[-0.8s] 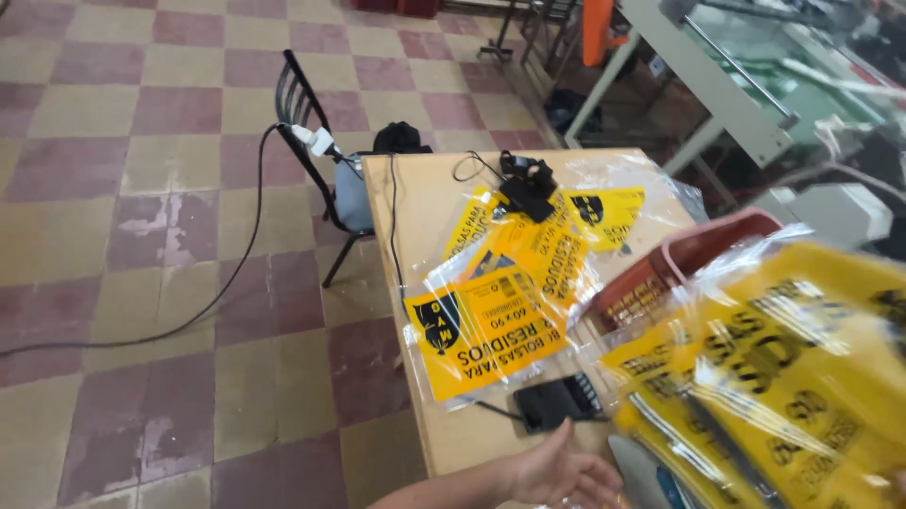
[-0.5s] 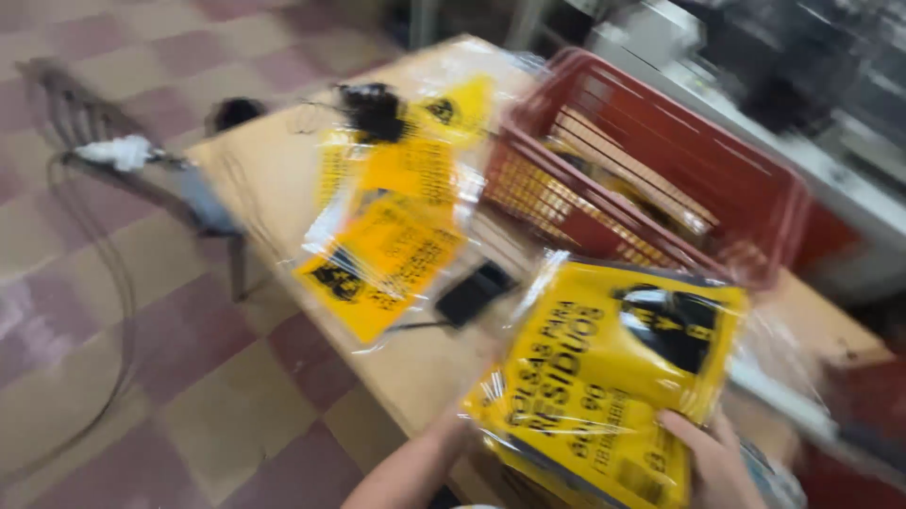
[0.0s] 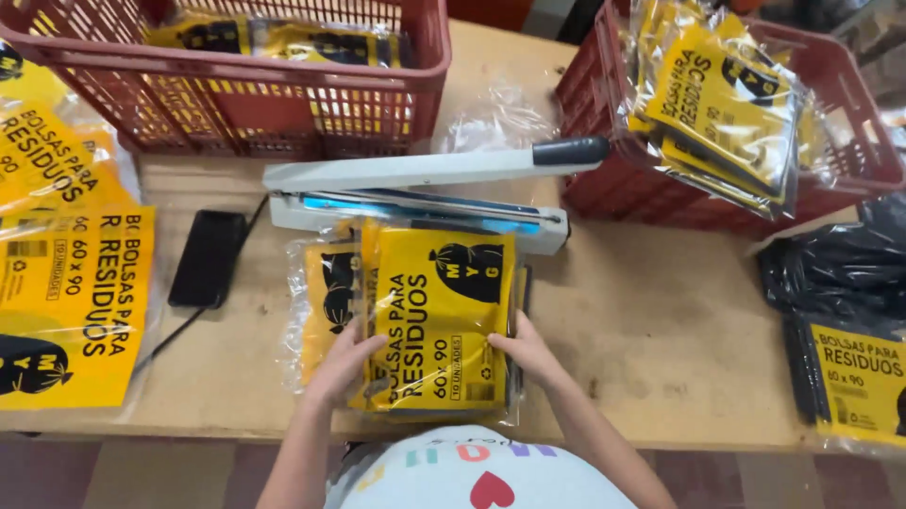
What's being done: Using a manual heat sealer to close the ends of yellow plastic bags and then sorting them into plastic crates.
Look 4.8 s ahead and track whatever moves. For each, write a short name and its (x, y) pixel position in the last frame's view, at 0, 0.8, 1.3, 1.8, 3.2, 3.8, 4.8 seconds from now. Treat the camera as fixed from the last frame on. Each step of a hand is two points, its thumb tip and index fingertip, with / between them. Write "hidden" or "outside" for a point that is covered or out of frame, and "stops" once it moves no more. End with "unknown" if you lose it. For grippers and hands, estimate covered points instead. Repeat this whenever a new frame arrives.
stack of yellow bag packs: (425, 322) (414, 341) stops
yellow plastic bag pack: (439, 318) (424, 333) (429, 336) (425, 271) (422, 302) (419, 299) (422, 287)
white manual heat sealer: (422, 198) (422, 198) (422, 198) (422, 198) (422, 198) (440, 160) (420, 182)
left hand: (405, 330)/(368, 308) (377, 304)/(350, 297) (373, 284)/(365, 287) (314, 234)/(308, 228) (362, 213)/(363, 222) (364, 211)/(364, 220) (398, 235)/(377, 249)
right hand: (471, 341)/(501, 307) (496, 259)/(507, 255) (490, 245)/(489, 244) (561, 199)/(561, 192) (496, 215)/(501, 214) (442, 143)/(465, 154) (435, 183)/(460, 194)

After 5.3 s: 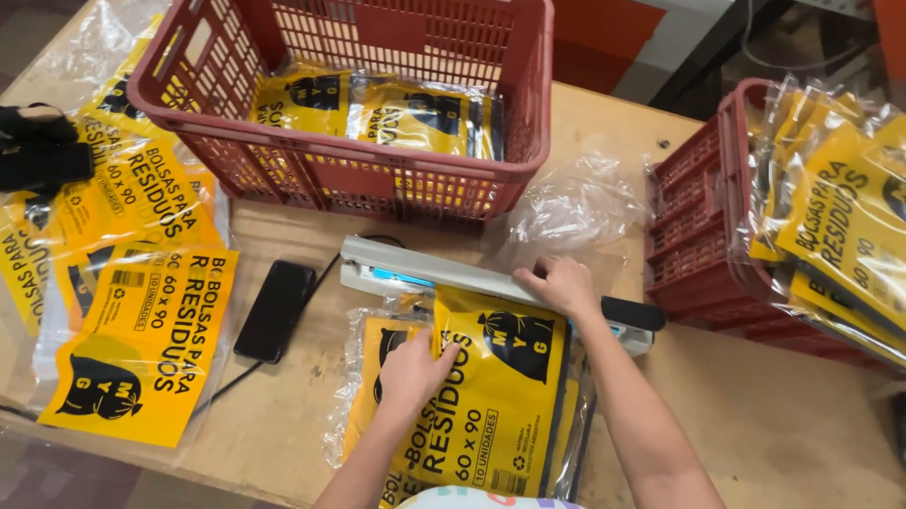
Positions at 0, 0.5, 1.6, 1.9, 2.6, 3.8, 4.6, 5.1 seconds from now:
yellow plastic bag pack: (488, 396) (483, 385) (457, 434) (463, 439) (494, 447) (663, 467) stops
yellow plastic bag pack: (474, 508) (474, 508) (474, 508) (474, 508) (474, 508) (469, 418) (469, 389) (472, 391)
left hand: (464, 348)/(439, 348) (453, 340)/(439, 342) (400, 373)/(402, 375) (417, 377)/(422, 376) (457, 409)/(444, 406) (414, 329)/(416, 334) (412, 303)/(412, 300) (420, 302)/(421, 321)
right hand: (511, 275)/(537, 287) (518, 268)/(541, 271) (481, 374)/(491, 382) (516, 369)/(518, 380) (611, 452)/(620, 437) (558, 338)/(559, 334) (521, 259)/(539, 269) (522, 255)/(538, 286)

